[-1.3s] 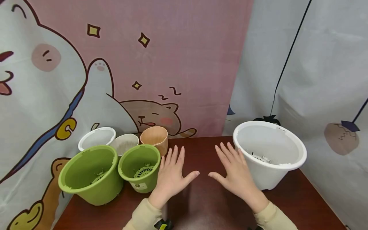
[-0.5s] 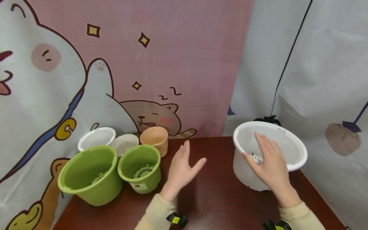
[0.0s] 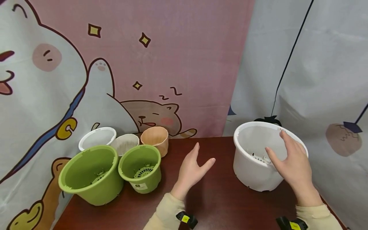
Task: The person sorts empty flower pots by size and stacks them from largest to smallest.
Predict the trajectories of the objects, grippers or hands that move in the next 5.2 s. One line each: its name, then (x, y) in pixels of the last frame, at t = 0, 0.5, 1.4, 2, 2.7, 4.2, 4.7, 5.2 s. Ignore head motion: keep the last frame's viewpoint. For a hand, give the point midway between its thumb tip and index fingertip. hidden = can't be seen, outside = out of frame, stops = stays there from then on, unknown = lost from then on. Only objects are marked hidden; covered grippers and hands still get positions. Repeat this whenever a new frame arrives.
large white flower pot: (267, 156) (267, 156) (267, 156) (267, 156) (267, 156) (230, 151) (214, 154) (203, 158)
left hand: (210, 151) (219, 150) (236, 147) (245, 145) (248, 145) (205, 140) (189, 144) (177, 148)
right hand: (280, 140) (304, 138) (316, 141) (314, 143) (310, 146) (268, 143) (250, 144) (237, 147)

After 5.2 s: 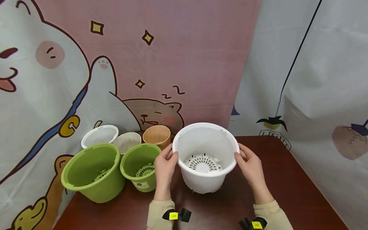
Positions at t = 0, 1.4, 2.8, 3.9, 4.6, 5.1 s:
large white flower pot: (205, 158) (197, 160) stops
left hand: (179, 148) (172, 150) (163, 148) (133, 148) (109, 154) (97, 158)
right hand: (240, 148) (231, 150) (230, 151) (231, 149) (231, 146) (228, 145)

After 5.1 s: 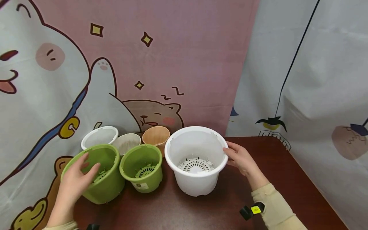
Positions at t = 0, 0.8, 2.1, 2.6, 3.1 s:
left hand: (96, 158) (76, 162) (73, 178) (74, 181) unknown

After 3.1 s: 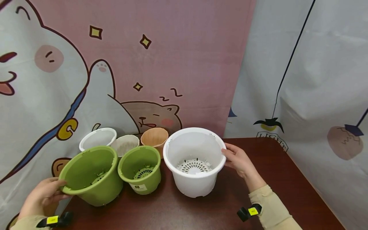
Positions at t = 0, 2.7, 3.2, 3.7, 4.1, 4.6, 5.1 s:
large green flower pot: hidden hidden (91, 139) (109, 133) (125, 128) (148, 124) (169, 124)

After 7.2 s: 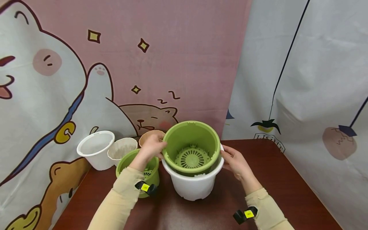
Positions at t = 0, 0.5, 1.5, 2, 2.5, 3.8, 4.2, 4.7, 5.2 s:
left hand: (172, 144) (172, 148) (173, 146) (173, 145) (171, 140) (159, 143) (149, 144) (133, 145) (124, 150)

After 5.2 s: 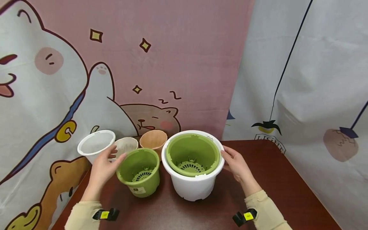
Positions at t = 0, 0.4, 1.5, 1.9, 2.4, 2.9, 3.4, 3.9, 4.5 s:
medium green flower pot with label: (139, 172) (139, 172) (139, 172) (139, 172) (139, 172) (139, 172) (136, 170) (133, 166) (130, 159)
left hand: (125, 150) (120, 157) (126, 166) (127, 169) (127, 172) (126, 173) (122, 172) (117, 168) (113, 162)

